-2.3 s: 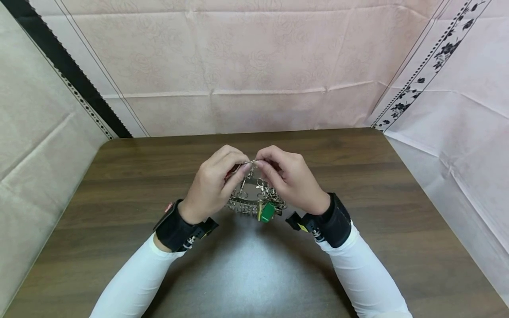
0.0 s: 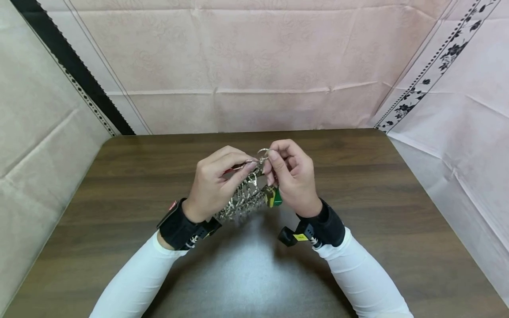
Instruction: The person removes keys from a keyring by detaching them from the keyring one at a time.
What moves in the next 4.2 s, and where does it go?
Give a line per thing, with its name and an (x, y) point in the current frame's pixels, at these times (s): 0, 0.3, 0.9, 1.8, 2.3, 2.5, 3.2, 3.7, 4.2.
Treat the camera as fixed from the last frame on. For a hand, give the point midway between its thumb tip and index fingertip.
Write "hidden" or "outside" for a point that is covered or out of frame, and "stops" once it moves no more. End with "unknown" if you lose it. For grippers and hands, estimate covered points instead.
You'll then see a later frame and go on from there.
large metal keyring disc with small rings and green tag: (248, 194) (253, 192) (256, 203) (257, 203) (255, 201) (253, 200) (247, 201) (249, 193) (257, 189)
key with red tag: (238, 166) (230, 167) (224, 159) (220, 169) (215, 171) (213, 171) (210, 176) stops
left hand: (252, 164) (250, 161) (234, 156) (218, 161) (210, 162) (206, 162) (199, 171) (216, 149) (254, 180)
right hand: (267, 155) (273, 151) (272, 157) (268, 158) (266, 159) (265, 159) (260, 163) (265, 155) (268, 153)

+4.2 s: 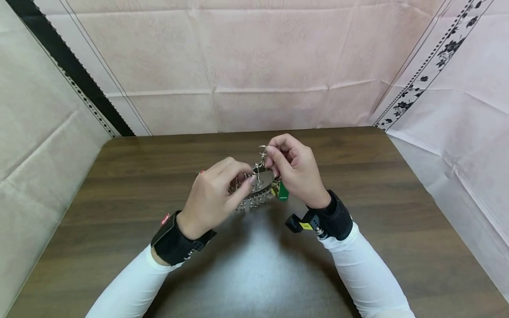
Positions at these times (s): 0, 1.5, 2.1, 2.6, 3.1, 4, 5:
large metal keyring disc with small rings and green tag: (255, 187) (262, 186) (259, 189) (255, 192) (254, 191) (245, 202) (249, 205)
key with yellow tag: (274, 189) (254, 199) (243, 180) (232, 176) (231, 177) (241, 180) (245, 180)
left hand: (252, 179) (256, 189) (239, 174) (231, 161) (232, 165) (241, 175) (244, 172)
right hand: (266, 151) (266, 152) (268, 151) (263, 157) (261, 158) (256, 167) (251, 171)

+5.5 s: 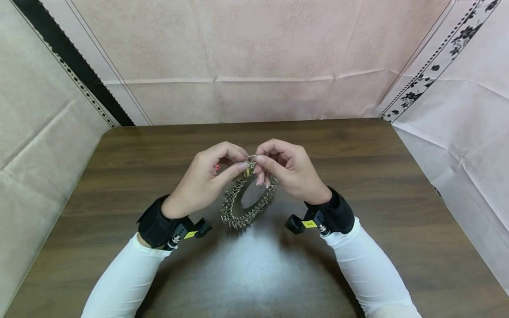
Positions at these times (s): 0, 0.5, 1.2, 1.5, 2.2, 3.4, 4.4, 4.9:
key with yellow tag: (247, 171) (242, 171) (225, 165) (225, 166) (224, 168) (228, 175) (239, 167) (232, 176)
right hand: (254, 162) (252, 163) (252, 161) (250, 165) (247, 165) (251, 164) (248, 162) (241, 165)

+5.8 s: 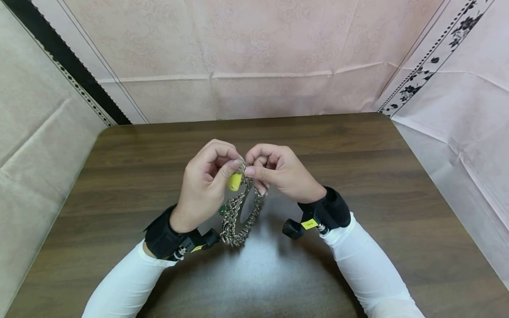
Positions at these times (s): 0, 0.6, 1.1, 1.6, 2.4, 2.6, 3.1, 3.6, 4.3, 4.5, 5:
large metal keyring disc with small rings and green tag: (242, 211) (241, 217) (249, 210) (251, 203) (248, 207) (249, 207) (245, 200) (245, 196) (249, 198) (250, 200) (252, 196)
key with yellow tag: (235, 180) (237, 183) (235, 178) (232, 178) (233, 182) (233, 182) (232, 178) (232, 176) (228, 172) (229, 173) (232, 178)
right hand: (245, 170) (249, 173) (251, 167) (254, 160) (248, 168) (249, 168) (250, 160) (251, 156) (244, 165) (246, 165) (249, 160)

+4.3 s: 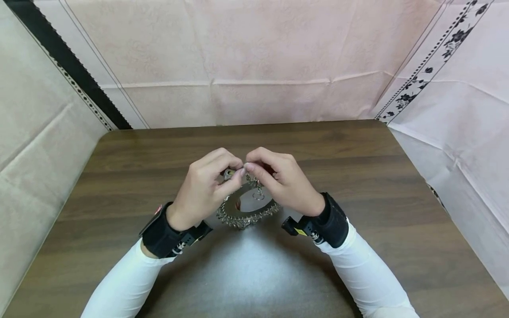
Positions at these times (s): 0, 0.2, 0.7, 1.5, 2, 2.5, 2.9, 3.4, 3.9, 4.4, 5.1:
key with yellow tag: (229, 176) (230, 177) (233, 182) (239, 184) (232, 177) (233, 176) (233, 173) (230, 170) stops
right hand: (245, 169) (247, 169) (250, 165) (254, 163) (251, 167) (255, 173) (256, 170) (257, 163) (254, 160) (251, 162) (251, 166)

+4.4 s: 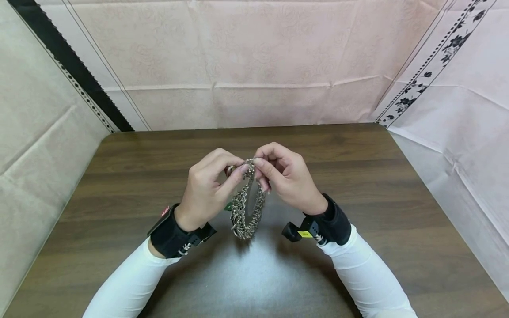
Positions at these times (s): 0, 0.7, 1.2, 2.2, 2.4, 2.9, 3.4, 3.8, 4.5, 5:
large metal keyring disc with small rings and green tag: (249, 202) (249, 204) (247, 203) (250, 199) (254, 198) (260, 189) (261, 190) (263, 191) (261, 196) (257, 203)
key with yellow tag: (230, 171) (231, 171) (237, 177) (228, 169) (222, 166) (204, 161) (203, 169) (203, 174) (202, 181) (201, 180)
left hand: (244, 168) (244, 168) (243, 167) (231, 155) (222, 154) (202, 148) (198, 161) (193, 167) (190, 178) (208, 164)
right hand: (253, 164) (252, 168) (253, 163) (260, 156) (261, 156) (271, 149) (272, 148) (273, 148) (272, 155) (267, 164)

